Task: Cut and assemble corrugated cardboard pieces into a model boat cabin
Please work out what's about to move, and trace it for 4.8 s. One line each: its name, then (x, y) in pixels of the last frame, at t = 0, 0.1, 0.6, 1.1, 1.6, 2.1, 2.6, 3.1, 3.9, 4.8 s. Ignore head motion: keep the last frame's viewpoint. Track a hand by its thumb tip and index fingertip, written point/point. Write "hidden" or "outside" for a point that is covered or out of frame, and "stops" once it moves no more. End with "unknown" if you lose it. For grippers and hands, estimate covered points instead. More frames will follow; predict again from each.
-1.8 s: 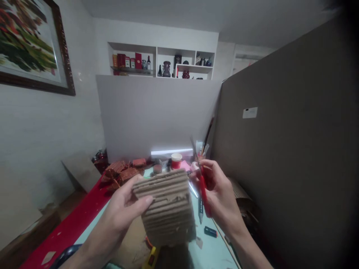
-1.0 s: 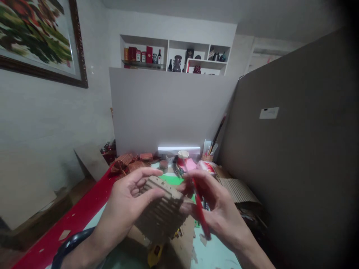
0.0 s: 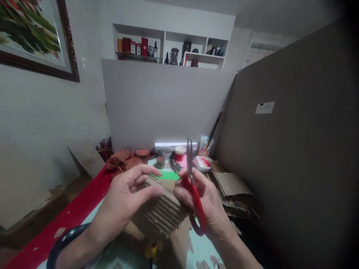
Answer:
corrugated cardboard strip: (160, 208) (160, 207) (162, 201) (156, 197) (157, 194) (156, 199) (157, 192) (154, 192) (153, 196) (161, 164)
red-handled scissors: (193, 191) (194, 191) (209, 178) (194, 193) (207, 178) (193, 196) (210, 165) (196, 185) (191, 185) (209, 179)
left hand: (164, 185)/(161, 176) (164, 188)/(162, 177) (161, 181)/(157, 169) (159, 174)/(152, 165) (156, 173)/(150, 164) (158, 176)/(152, 166) (153, 174)/(147, 162) (154, 170)/(149, 161) (156, 175)/(159, 160) (171, 170)/(165, 156)
right hand: (175, 189)/(180, 176) (177, 187)/(181, 175) (190, 169)/(199, 162) (181, 185)/(184, 175) (195, 169)/(199, 160) (180, 188)/(182, 178) (198, 165)/(204, 159) (181, 182)/(186, 173) (172, 185)/(177, 173) (192, 168)/(195, 164)

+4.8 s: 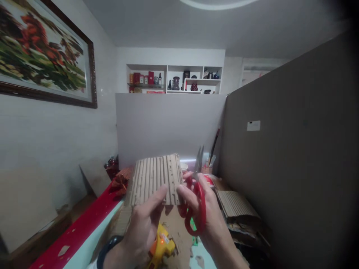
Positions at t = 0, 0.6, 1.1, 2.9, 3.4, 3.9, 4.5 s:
corrugated cardboard strip: (155, 180) (108, 175) (108, 175) (115, 191) (126, 191) (139, 191) hidden
red-handled scissors: (196, 194) (162, 208) hidden (170, 206) (178, 205) (187, 201) (192, 190)
left hand: (163, 185)/(160, 173) (132, 170)/(131, 160) (131, 171)/(124, 161) (152, 195)/(145, 184) unknown
right hand: (180, 184)/(185, 180) (167, 212)/(160, 193) unknown

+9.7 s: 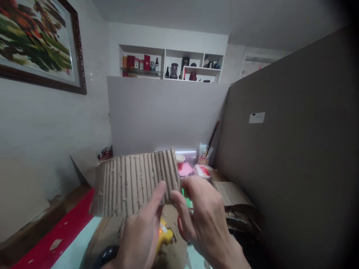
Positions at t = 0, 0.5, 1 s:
left hand: (162, 182)/(151, 170) (163, 193)/(150, 179) (164, 186)/(155, 173)
right hand: (177, 192)/(182, 204) (181, 191)/(181, 209) (180, 190)/(187, 214)

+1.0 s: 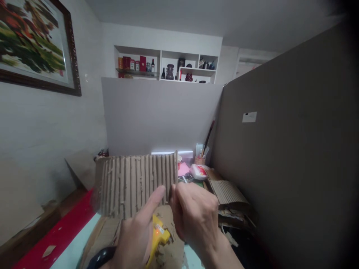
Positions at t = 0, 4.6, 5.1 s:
red-handled scissors: hidden (191, 217) (220, 203)
right hand: (175, 189)/(181, 213) (185, 220)/(191, 222) (210, 191)/(215, 202)

